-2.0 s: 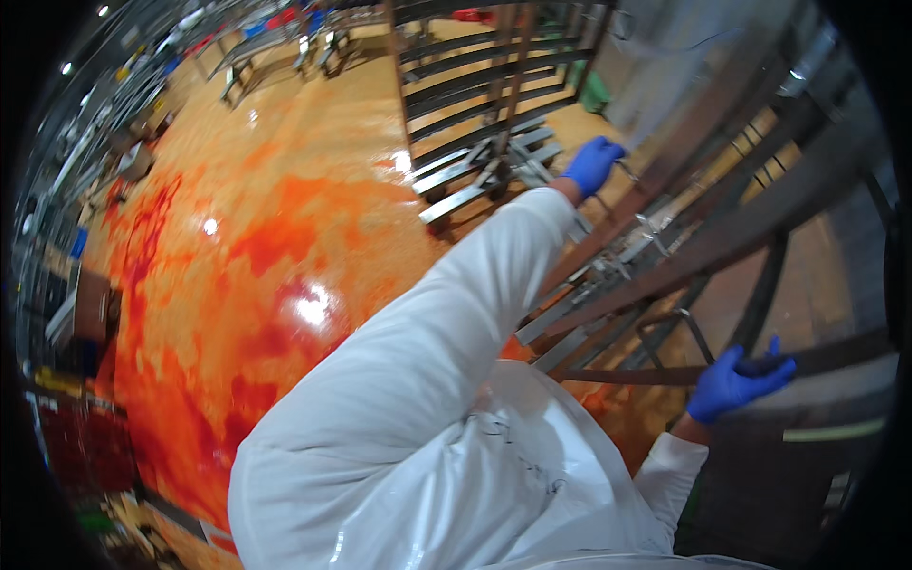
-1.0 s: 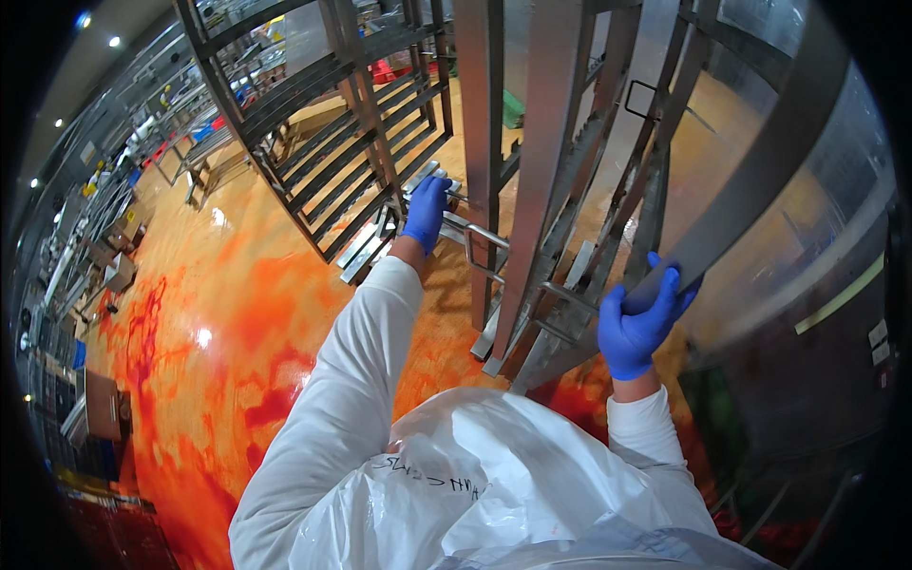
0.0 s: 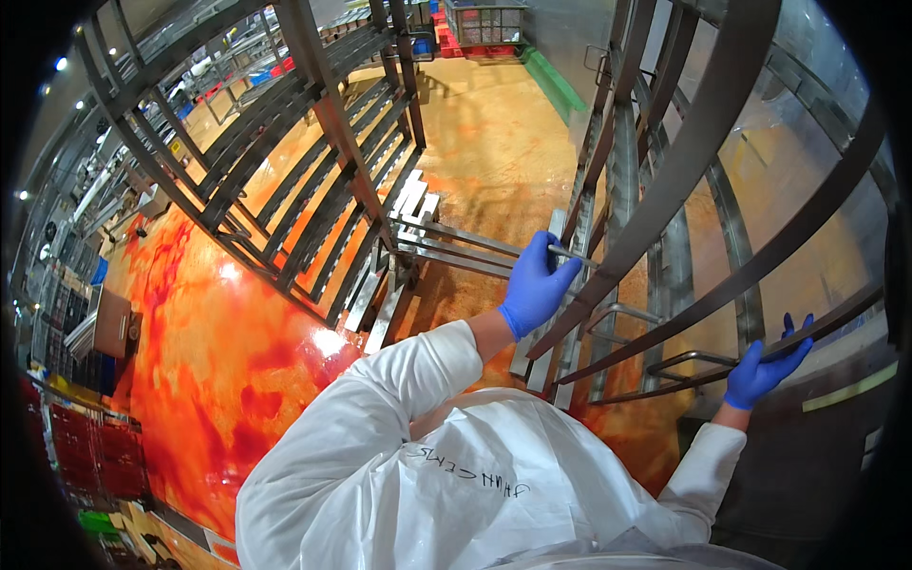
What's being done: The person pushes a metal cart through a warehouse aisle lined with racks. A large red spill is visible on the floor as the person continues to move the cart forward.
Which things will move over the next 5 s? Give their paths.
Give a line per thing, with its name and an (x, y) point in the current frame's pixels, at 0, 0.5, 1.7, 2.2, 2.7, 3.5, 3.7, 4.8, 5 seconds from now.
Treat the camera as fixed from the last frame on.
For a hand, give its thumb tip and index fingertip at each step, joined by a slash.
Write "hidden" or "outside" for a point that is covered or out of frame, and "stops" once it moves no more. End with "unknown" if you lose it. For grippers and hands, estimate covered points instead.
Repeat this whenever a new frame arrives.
nested steel rack cart: (477, 235) (520, 205) (653, 149) (655, 176) (616, 226) (591, 198) (592, 180) (522, 169) (509, 158)
left hand: (581, 259)/(563, 249) (378, 234)/(364, 213) (513, 257)/(505, 254) (553, 261)/(545, 259) (589, 245)/(579, 255) (563, 222)/(553, 243) (552, 216)/(542, 230) (603, 125)/(597, 128) (576, 113)/(571, 115)
right hand: (770, 335)/(816, 330) (781, 219)/(805, 212) (730, 133)/(744, 124) (742, 133)/(750, 124) (743, 121)/(750, 115) (718, 106)/(721, 98) (696, 91)/(696, 82) (599, 11)/(597, 4) (567, 3)/outside

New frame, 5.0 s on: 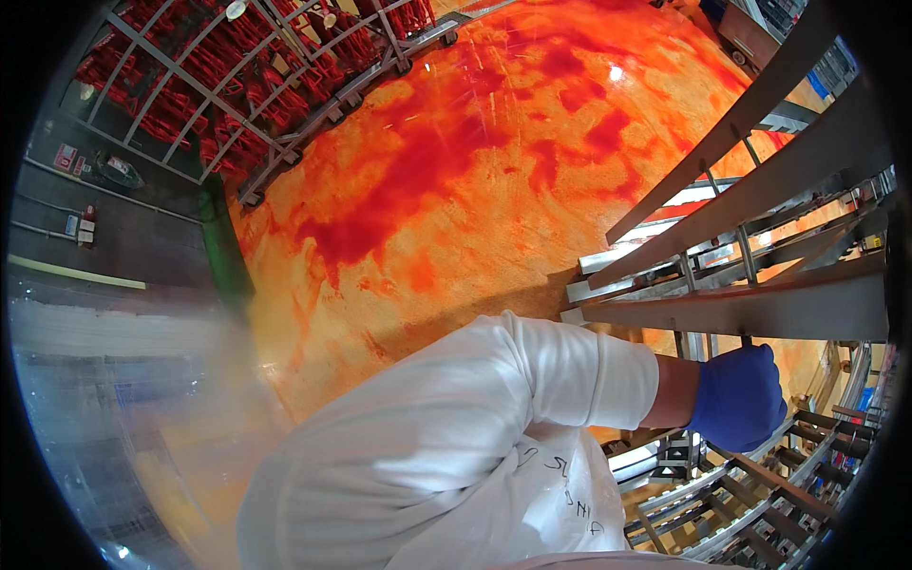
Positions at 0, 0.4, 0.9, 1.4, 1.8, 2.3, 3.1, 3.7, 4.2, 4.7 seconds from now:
nested steel rack cart: (698, 356) (756, 344) (785, 302) (830, 339) (844, 392) (840, 399) (829, 391) (837, 395) (842, 389) (847, 396)
left hand: (742, 423)/(751, 405) (813, 353)/(805, 343) (823, 292)/(821, 282) (829, 364)/(835, 357) (830, 387)/(833, 384) (826, 408)/(829, 406) (814, 434)/(819, 429) (813, 429)/(820, 418) (805, 416)/(813, 402) (805, 375)/(809, 372)

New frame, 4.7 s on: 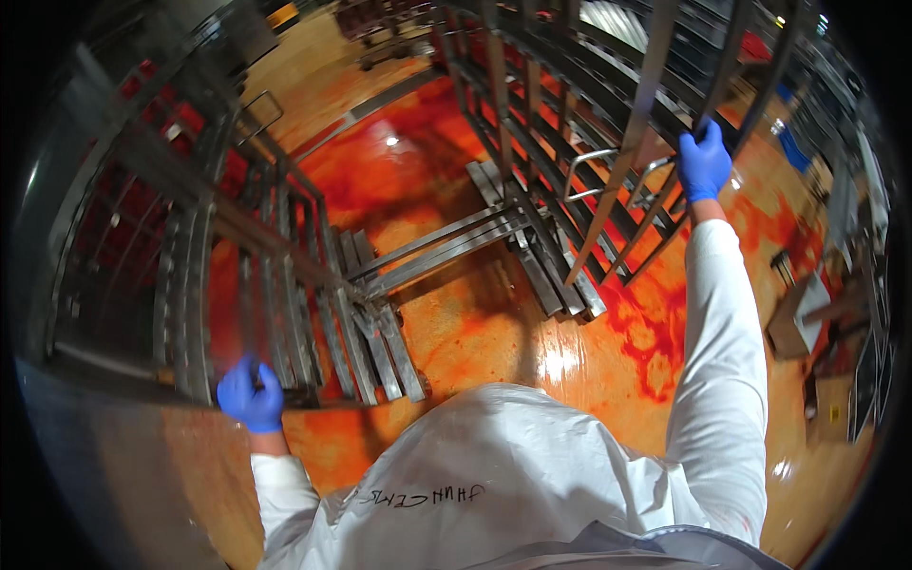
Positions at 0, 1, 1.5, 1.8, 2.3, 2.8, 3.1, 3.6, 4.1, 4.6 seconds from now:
nested steel rack cart: (435, 242) (412, 282) (448, 273) (443, 288) (427, 281) (454, 272) (450, 287) (426, 292) (450, 289) (451, 293)
left hand: (258, 364)/(253, 359) (274, 365)/(264, 361) (257, 366)/(253, 367) (272, 362)/(268, 363) (283, 366)/(278, 368) (264, 370)/(260, 373) (270, 364)/(266, 365) (276, 362)/(272, 362) (271, 372)/(265, 371) (266, 369)/(259, 369)
right hand: (686, 130)/(698, 124) (699, 117)/(710, 112) (671, 124)/(686, 122) (681, 119)/(697, 115) (680, 119)/(697, 114) (663, 119)/(680, 115) (676, 114)/(693, 109) (675, 109)/(694, 108) (682, 115)/(698, 107) (682, 115)/(696, 110)

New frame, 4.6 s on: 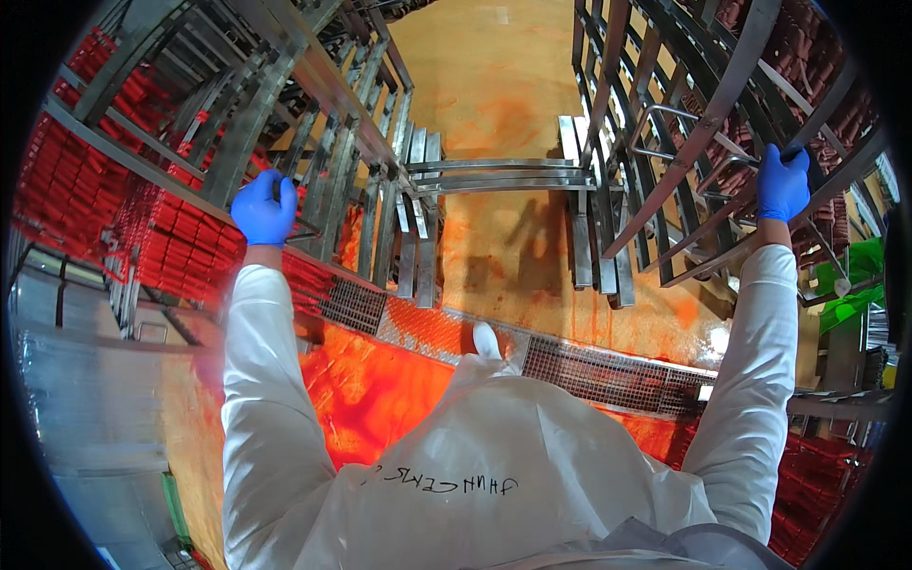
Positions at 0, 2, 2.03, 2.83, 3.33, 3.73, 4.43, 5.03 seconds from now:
nested steel rack cart: (499, 171) (539, 11) (531, 8) outside outside outside outside outside
left hand: (288, 179)/(282, 177) (392, 1)/(384, 1) (394, 1)/(385, 1) (396, 0)/(388, 5) (394, 5)/(387, 8) outside/(387, 2) outside outside
right hand: (774, 147)/(788, 152) outside outside outside outside outside (643, 3)/(655, 3) (652, 2)/(664, 1)

